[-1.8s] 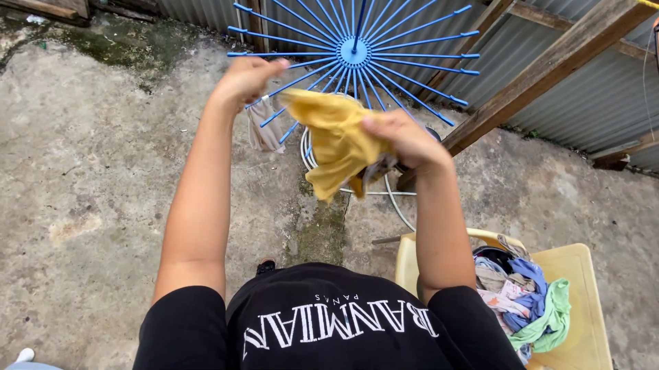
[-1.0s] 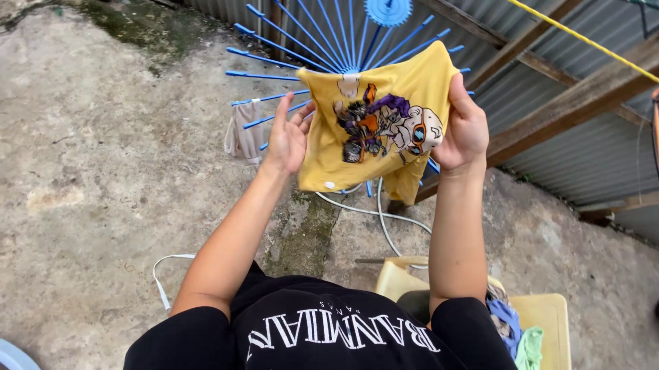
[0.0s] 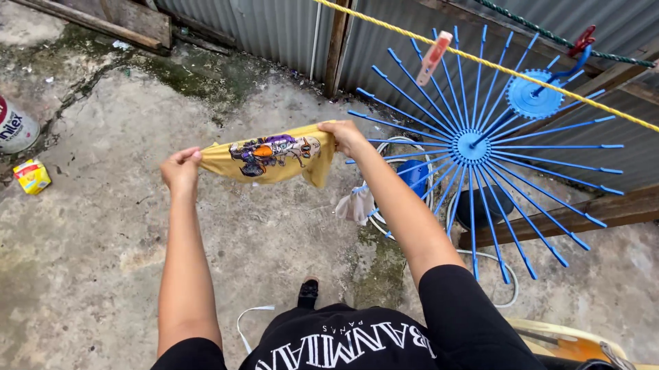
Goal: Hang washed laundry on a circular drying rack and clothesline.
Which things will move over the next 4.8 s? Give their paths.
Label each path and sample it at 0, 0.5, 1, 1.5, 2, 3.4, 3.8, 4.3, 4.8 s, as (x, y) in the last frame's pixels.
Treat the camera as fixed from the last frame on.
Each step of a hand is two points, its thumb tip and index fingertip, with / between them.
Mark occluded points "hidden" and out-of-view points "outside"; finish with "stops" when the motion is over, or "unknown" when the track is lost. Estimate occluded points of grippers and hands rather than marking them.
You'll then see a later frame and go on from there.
yellow cartoon-print shirt: (273, 155) (266, 134) (274, 125) (365, 129) (369, 131) (433, 186) (476, 224) stops
blue circular drying rack: (471, 147) (471, 147) (471, 147) (471, 147) (462, 136) (472, 132) (478, 140) stops
left hand: (199, 151)/(196, 145) (229, 139)/(254, 130) (212, 127)/(216, 130) (325, 130)/(316, 107) (338, 134)/(340, 133) (409, 221)/(402, 206) (542, 279)/(556, 262) (580, 352)/(598, 338) outside/(614, 359)
right hand: (319, 123)/(316, 125) (267, 109)/(262, 101) (320, 110)/(321, 107) (420, 123)/(425, 118) (367, 140)/(366, 126) (453, 210)/(458, 196) (560, 287)/(568, 276) outside outside

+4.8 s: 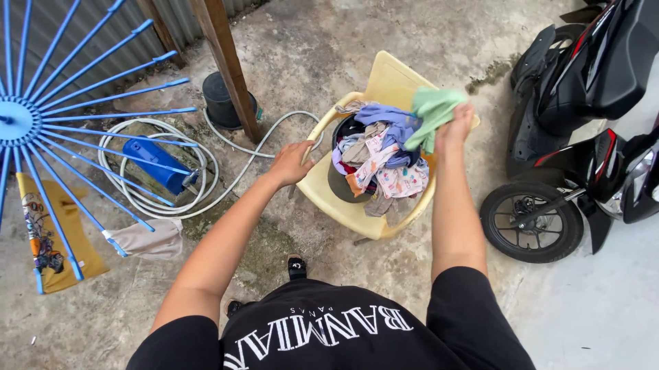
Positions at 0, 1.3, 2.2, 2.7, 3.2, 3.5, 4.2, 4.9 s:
light green garment: (432, 115) (143, 208) outside outside outside outside outside outside
left hand: (314, 163)/(313, 143) (145, 176)/(133, 160) outside outside outside outside outside outside
right hand: (461, 103)/(460, 99) (177, 184)/(185, 177) outside outside outside outside outside outside

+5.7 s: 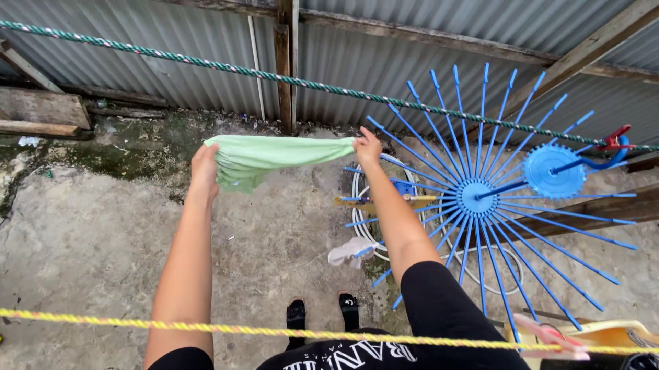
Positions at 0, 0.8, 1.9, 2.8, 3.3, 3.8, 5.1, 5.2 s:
light green garment: (270, 156) (378, 166) (423, 194) (438, 251) (524, 267) stops
blue circular drying rack: (477, 197) (477, 197) (481, 192) (484, 189) (485, 181) stops
left hand: (215, 143)/(223, 138) (338, 149)/(343, 147) (353, 192)/(350, 185) (402, 264)/(389, 262) (540, 298)/(554, 280) (616, 338)/(632, 322) outside outside
right hand: (353, 140)/(362, 124) (403, 165)/(406, 157) (398, 200)/(398, 191) (437, 234)/(443, 219) (563, 292)/(569, 282) outside outside outside

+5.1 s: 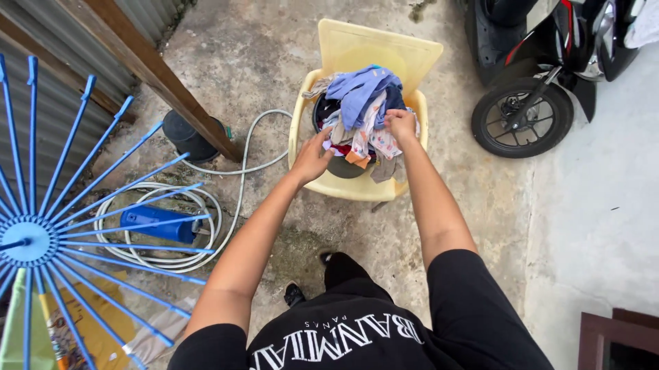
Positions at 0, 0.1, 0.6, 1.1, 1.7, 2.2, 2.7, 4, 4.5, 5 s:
pink patterned pants with orange cuffs: (375, 139) (373, 138) (384, 134) (424, 42) outside (298, 86) (201, 298) outside outside outside
lavender blue garment: (360, 90) (360, 90) (360, 91) (343, 101) (370, 101) (342, 101) stops
left hand: (333, 151)/(331, 127) (339, 144)/(340, 118) (375, 113)/(371, 101) (356, 126)/(351, 114) (376, 113)/(362, 76) (266, 92)/(261, 79) (128, 306)/(138, 285) outside outside outside
right hand: (388, 115)/(386, 111) (385, 108)/(383, 105) (384, 97)/(388, 100) (453, 13)/(443, 21) outside (324, 35)/(317, 38) (172, 271)/(138, 271) unknown

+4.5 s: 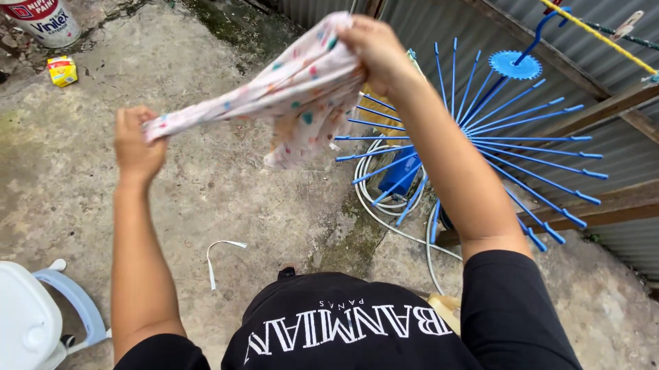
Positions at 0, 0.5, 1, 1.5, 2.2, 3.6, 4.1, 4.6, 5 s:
pink patterned pants with orange cuffs: (293, 90) (262, 156) (317, 182) (317, 187) (290, 165) (224, 100) (217, 96) (175, 103) (189, 87)
left hand: (170, 126)/(153, 121) (157, 164)/(163, 158) (242, 190)/(247, 185) (257, 186)/(259, 184) (299, 100)/(299, 111) outside/(173, 0) (117, 4)/outside (63, 39)/(77, 29) (95, 36)/(122, 38)
right hand: (342, 28)/(335, 30) (328, 130)/(327, 131) (375, 159)/(377, 161) (382, 151)/(382, 154) (309, 90)/(304, 79) (315, 146)/(318, 144) (319, 136)/(322, 138) (367, 99)/(367, 101) (372, 80)/(369, 79)

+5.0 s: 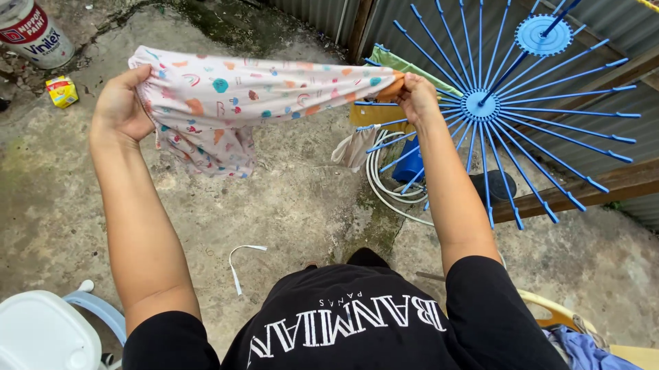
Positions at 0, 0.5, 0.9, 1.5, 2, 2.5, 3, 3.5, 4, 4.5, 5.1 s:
pink patterned pants with orange cuffs: (232, 103) (252, 87) (281, 119) (316, 182) (366, 191) (374, 173) (327, 142) (331, 116) (368, 131) (376, 141) (353, 144)
left hand: (145, 65)/(168, 63) (168, 43)/(194, 40) (214, 71)/(233, 71) (251, 168)/(262, 169) (308, 194)/(317, 192) (329, 173)/(336, 170) (278, 127)/(291, 120) (288, 95)/(301, 91) (323, 119)/(329, 117) (337, 136)/(339, 133) (313, 145)/(319, 143)
right hand: (406, 74)/(404, 74) (393, 74)/(393, 63) (400, 112)/(396, 111) (405, 165)/(401, 156) (449, 137)/(444, 126) (427, 148)/(425, 147) (401, 117)/(397, 111) (413, 118)/(410, 114) (449, 131)/(448, 128) (447, 117)/(448, 112) (425, 115)/(420, 108)

